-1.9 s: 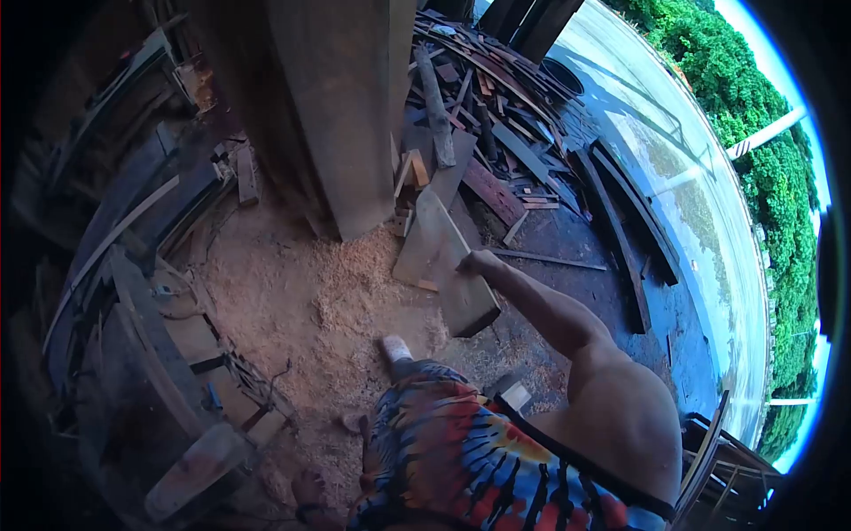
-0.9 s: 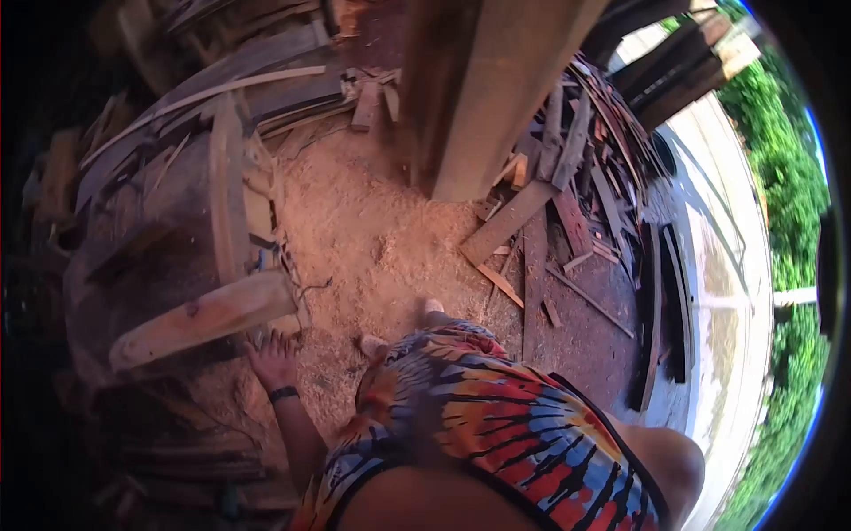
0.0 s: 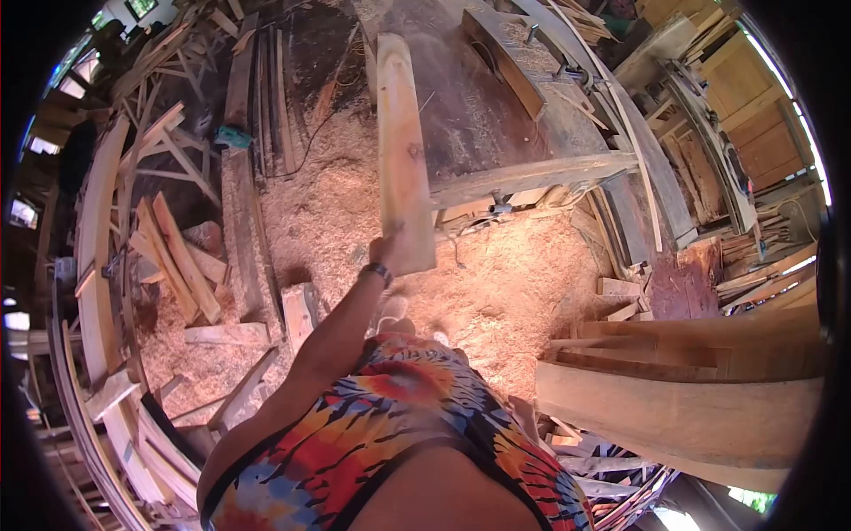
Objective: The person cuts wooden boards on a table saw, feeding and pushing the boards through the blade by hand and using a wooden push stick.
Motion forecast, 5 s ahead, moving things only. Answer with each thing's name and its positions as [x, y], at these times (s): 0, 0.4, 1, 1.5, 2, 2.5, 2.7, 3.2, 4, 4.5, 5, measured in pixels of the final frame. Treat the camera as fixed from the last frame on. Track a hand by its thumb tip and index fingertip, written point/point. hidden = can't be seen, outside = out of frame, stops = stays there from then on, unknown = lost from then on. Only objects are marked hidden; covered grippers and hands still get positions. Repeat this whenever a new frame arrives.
wide pale plank with pink streaks: [403, 157] [370, 208] [314, 248] [244, 249] [186, 244] [179, 221] [175, 225] [191, 248] [189, 252] [173, 258] [178, 272]
left hand: [406, 227]/[401, 239] [343, 324]/[362, 325] [286, 350]/[311, 340] [214, 365]/[229, 348] [167, 276]/[162, 267] [155, 237]/[152, 248] [149, 241]/[147, 253] [193, 319]/[176, 321] [204, 287]/[208, 289] [185, 289]/[190, 291] [183, 308]/[189, 317]
right hand: [509, 393]/[507, 393] [471, 301]/[465, 306] [316, 228]/[310, 224] [230, 246]/[227, 238] [161, 234]/[157, 243] [143, 199]/[146, 213] [136, 203]/[139, 217] [160, 228]/[170, 233] [183, 244]/[195, 247] [164, 241]/[171, 243] [243, 185]/[248, 180]

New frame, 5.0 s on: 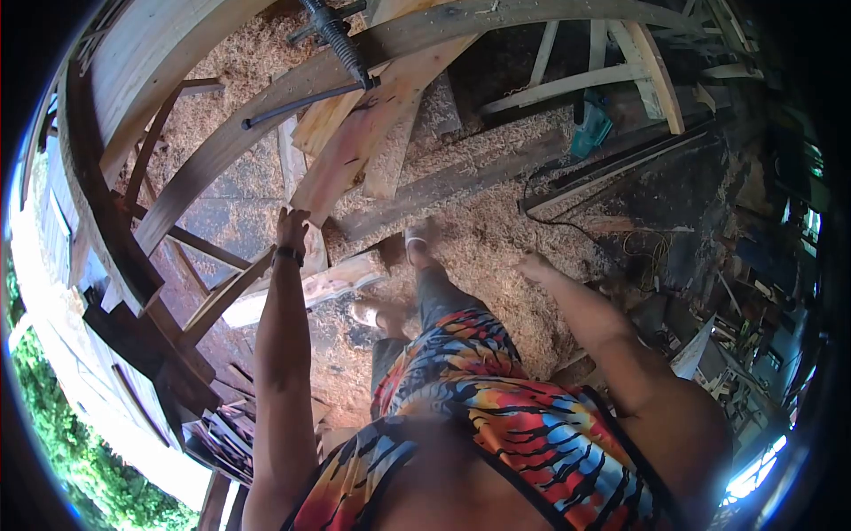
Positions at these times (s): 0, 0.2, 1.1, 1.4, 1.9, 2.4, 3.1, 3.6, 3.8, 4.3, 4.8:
wide pale plank with pink streaks: [366, 122] [383, 105] stops
thick rough-sawn board: [104, 199] [104, 199] [104, 199] [104, 199] [104, 199] [88, 192] [164, 304] [163, 350] [169, 342] [299, 479] outside
left hand: [303, 208]/[295, 203] [315, 237]/[312, 227] [294, 378]/[296, 379] [306, 389]/[304, 386] [286, 399]/[291, 396] [132, 292]/[157, 256] [253, 403]/[254, 374] [244, 432]/[256, 412] [251, 431]/[267, 409] [318, 475]/[338, 479] [407, 529]/[418, 519]
right hand: [512, 268]/[518, 271] [503, 263]/[505, 265] [426, 423]/[426, 422] [370, 481]/[368, 468] [402, 472]/[396, 466] [389, 459]/[390, 453] [357, 434]/[361, 413] [193, 431]/[193, 389] [208, 422]/[209, 380] [358, 519]/[375, 501] outside

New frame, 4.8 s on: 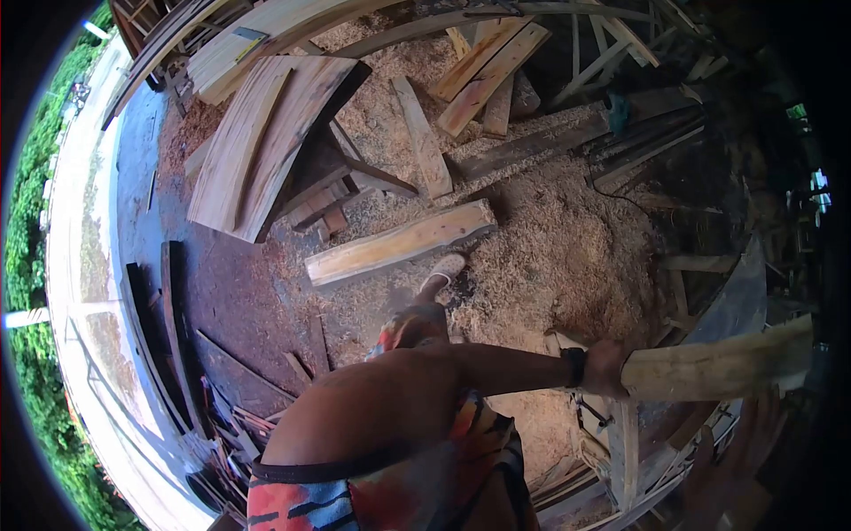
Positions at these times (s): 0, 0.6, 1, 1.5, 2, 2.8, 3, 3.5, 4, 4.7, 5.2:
thick rough-sawn board: [711, 368] [288, 267] [216, 324] [197, 329] [281, 244] [569, 524] [582, 522] [633, 480] [635, 479] [641, 474] [649, 471]
long notched wooden push stick: [262, 146] [262, 146] [262, 146] [263, 149] [532, 365] outside outside outside [558, 530] [562, 527] [573, 527]
left hand: [620, 396]/[633, 355] [233, 250]/[254, 225] [155, 344]/[158, 324] [144, 357]/[144, 336] [186, 247]/[205, 213] [587, 500]/[584, 498] [596, 503]/[592, 498] [638, 462]/[646, 444] [645, 453]/[658, 437] [650, 449]/[663, 433] [656, 444]/[667, 428]
right hand: [718, 428]/[749, 392] [567, 354]/[584, 320] [256, 197]/[264, 154] [299, 179]/[315, 164] [455, 417]/[494, 381] outside outside [544, 530]/[536, 523] [551, 521]/[552, 517] [560, 519]/[555, 512] [569, 516]/[567, 509]

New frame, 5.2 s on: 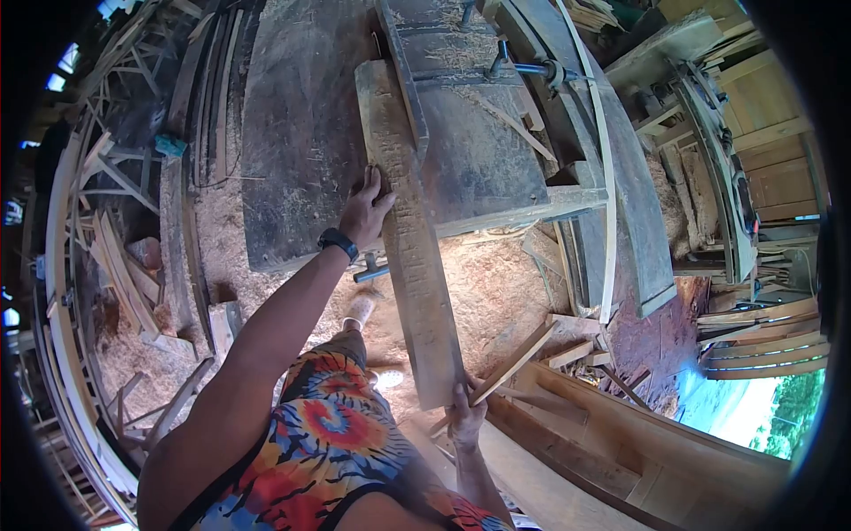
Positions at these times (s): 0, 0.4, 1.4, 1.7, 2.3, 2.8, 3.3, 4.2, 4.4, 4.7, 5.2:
thick rough-sawn board: [410, 232] [405, 216] [394, 175] [391, 162] [384, 130] [393, 133] [382, 121] [375, 91] [373, 83] [364, 74] [367, 70]
long notched wooden push stick: [503, 374] [499, 359] [490, 314] [485, 297] [470, 250] [469, 269] [455, 243] [437, 173] [432, 160] [427, 164] [427, 142]
left hand: [391, 196]/[374, 170] [388, 181]/[370, 155] [381, 141]/[363, 121] [378, 127]/[362, 108] [375, 96]/[361, 80] [374, 87]/[364, 75] [369, 88]/[365, 74] [357, 58]/[363, 53] [358, 49]/[361, 43] [369, 117]/[357, 99] [373, 176]/[369, 145]
right hand: [460, 385]/[460, 374] [456, 370]/[460, 359] [450, 325]/[448, 319] [446, 304]/[443, 300] [434, 251]/[434, 252] [432, 271]/[441, 270] [415, 247]/[416, 255] [403, 171]/[401, 186] [401, 159]/[398, 171] [401, 158]/[397, 165] [395, 153]/[388, 164]

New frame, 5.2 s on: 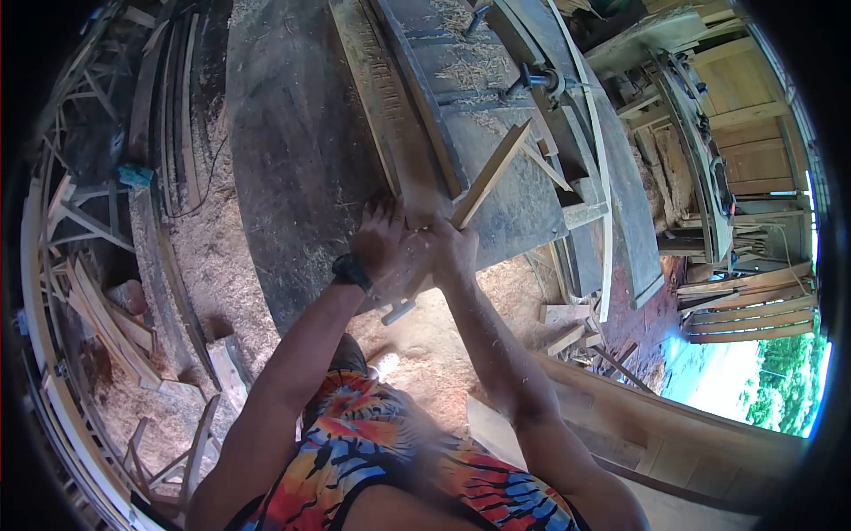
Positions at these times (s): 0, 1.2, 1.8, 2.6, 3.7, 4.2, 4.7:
thick rough-sawn board: [392, 106] [379, 79] [353, 59] [359, 43] [354, 29] [346, 13] outside
long notched wooden push stick: [472, 199] [488, 212] [453, 181] [452, 159] [435, 121] [425, 95] [392, 24]
small pale wooden stick: hidden [406, 157] [402, 144] [394, 127] [387, 102] [380, 87] [358, 49]
left hand: [407, 230]/[401, 196] [386, 159]/[376, 131] [381, 150]/[373, 119] [374, 129]/[367, 99] [370, 101]/[361, 74] [365, 84]/[356, 61] [346, 46]/[345, 29]
right hand: [439, 213]/[429, 221] [521, 281]/[520, 237] [487, 229]/[479, 198] [484, 220]/[469, 180] [463, 170]/[450, 135] [455, 133]/[439, 103] [418, 35]/[405, 23]

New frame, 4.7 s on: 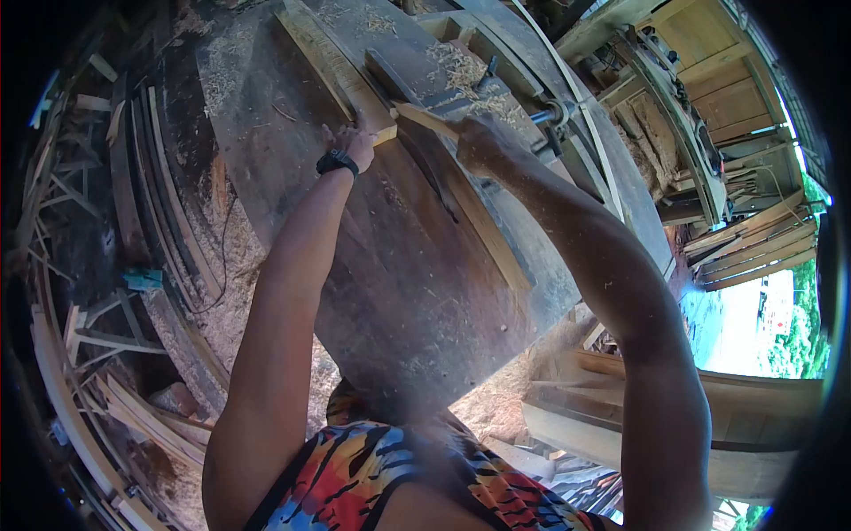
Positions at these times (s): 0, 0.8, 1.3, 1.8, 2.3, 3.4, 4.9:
thick rough-sawn board: [335, 66] [275, 42] [276, 116] [333, 325] [342, 364] [312, 394] [312, 394]
long notched wooden push stick: [439, 125] [307, 98] [353, 279] [358, 377] [425, 444] [369, 506] [314, 502]
small pale wooden stick: [382, 135] [283, 115] hidden hidden hidden hidden hidden
narrow sawn wood strip: hidden [283, 31] [286, 110] [367, 349] [391, 425] [261, 481] [253, 515]
left hand: [369, 135]/[360, 111] [294, 86]/[268, 73] [307, 213]/[270, 185] [425, 440]/[383, 421] [393, 462]/[398, 443] [307, 502]/[303, 496] [298, 510]/[303, 504]
right hand: [474, 142]/[450, 121] [326, 116]/[330, 109] [408, 329]/[411, 315] [405, 408]/[410, 382] [442, 477]/[443, 478] [382, 520]/[383, 508] [366, 528]/[369, 520]

